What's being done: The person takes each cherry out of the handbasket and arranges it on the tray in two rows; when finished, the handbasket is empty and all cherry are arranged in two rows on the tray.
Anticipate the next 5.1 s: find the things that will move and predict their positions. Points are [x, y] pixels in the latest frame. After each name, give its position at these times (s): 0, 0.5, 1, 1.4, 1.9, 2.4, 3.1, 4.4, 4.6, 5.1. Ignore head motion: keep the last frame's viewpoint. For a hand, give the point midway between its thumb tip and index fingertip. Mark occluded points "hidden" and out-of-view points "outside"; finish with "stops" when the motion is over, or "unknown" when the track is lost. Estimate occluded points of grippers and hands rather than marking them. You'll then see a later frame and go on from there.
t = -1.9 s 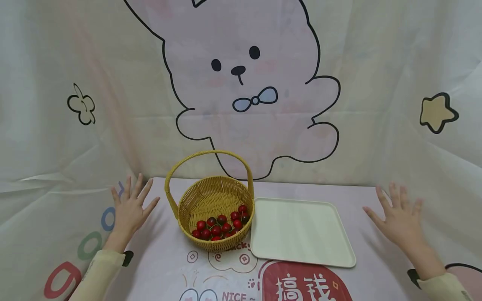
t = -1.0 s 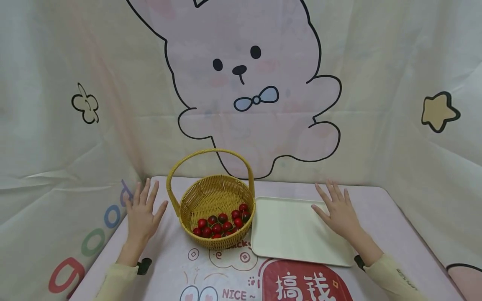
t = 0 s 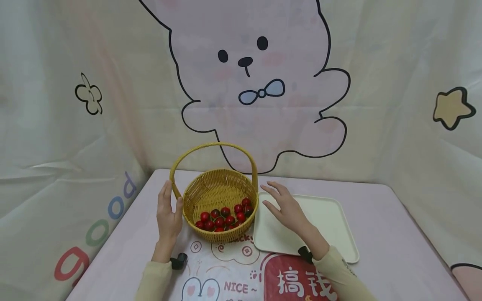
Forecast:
red cherry: [205, 217] [205, 217] [205, 217] [205, 217] [205, 217] [204, 216] [205, 212] [217, 202] [222, 199] [239, 198]
left hand: [178, 191] [183, 191] [188, 195] stops
right hand: [266, 195] [243, 199] [226, 204] [214, 209] [207, 214] [206, 216] [205, 214] [217, 204] [223, 202] [241, 201]

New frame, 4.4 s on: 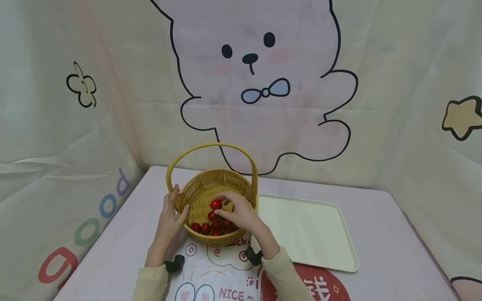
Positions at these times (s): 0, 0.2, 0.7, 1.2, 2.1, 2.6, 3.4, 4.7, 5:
red cherry: [216, 205] [221, 202] [239, 202] [260, 202] [296, 203] [315, 206] [333, 217] [332, 222] [332, 221]
right hand: [216, 207] [222, 205] [241, 205] [262, 204] [299, 205] [318, 208] [338, 220] stops

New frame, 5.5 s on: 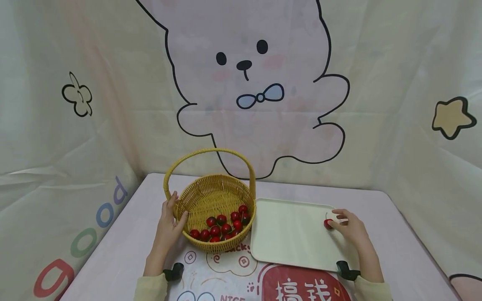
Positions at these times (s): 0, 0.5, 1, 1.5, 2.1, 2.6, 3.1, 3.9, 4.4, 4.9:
red cherry: [194, 234] [194, 234] [194, 234] [194, 234] [194, 234] [194, 234] [194, 234] [194, 233] [195, 226] [202, 216]
right hand: [335, 219] [321, 211] [288, 214] [245, 222] [213, 230] [202, 235] [195, 236] [195, 236] [195, 228] [202, 218]

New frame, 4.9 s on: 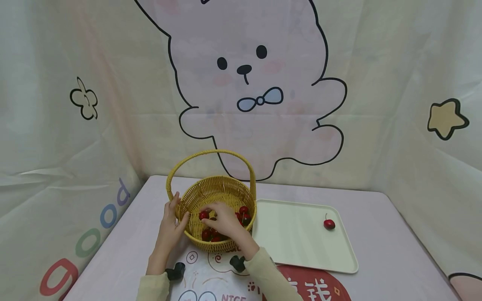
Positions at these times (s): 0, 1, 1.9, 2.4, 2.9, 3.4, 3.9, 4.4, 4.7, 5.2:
red cherry: [204, 216] [223, 209] [252, 212] [275, 209] [294, 209] [308, 212] [317, 217] [318, 219] stops
right hand: [203, 217] [222, 211] [252, 214] [277, 211] [297, 210] [312, 213] [320, 219] [322, 222] stops

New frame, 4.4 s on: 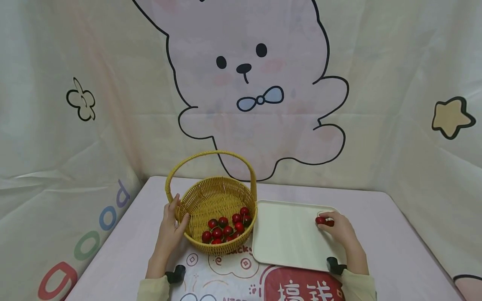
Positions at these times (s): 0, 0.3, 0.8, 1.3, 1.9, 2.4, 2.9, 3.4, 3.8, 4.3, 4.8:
right hand: [324, 223] [325, 224] [324, 224] [320, 218] [293, 213] [270, 216] [242, 226] [224, 231] [212, 233] [207, 235] [206, 239]

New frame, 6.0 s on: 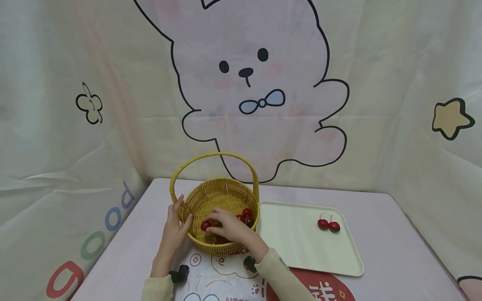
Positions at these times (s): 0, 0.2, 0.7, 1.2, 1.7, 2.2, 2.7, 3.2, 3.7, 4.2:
red cherry: [206, 226] [206, 222] [211, 219] [223, 214] [235, 213] [246, 216] [263, 216] [281, 216] [298, 218] [308, 220]
right hand: [207, 227] [207, 223] [212, 220] [225, 216] [236, 215] [247, 219] [266, 219] [286, 219] [302, 219] [313, 221]

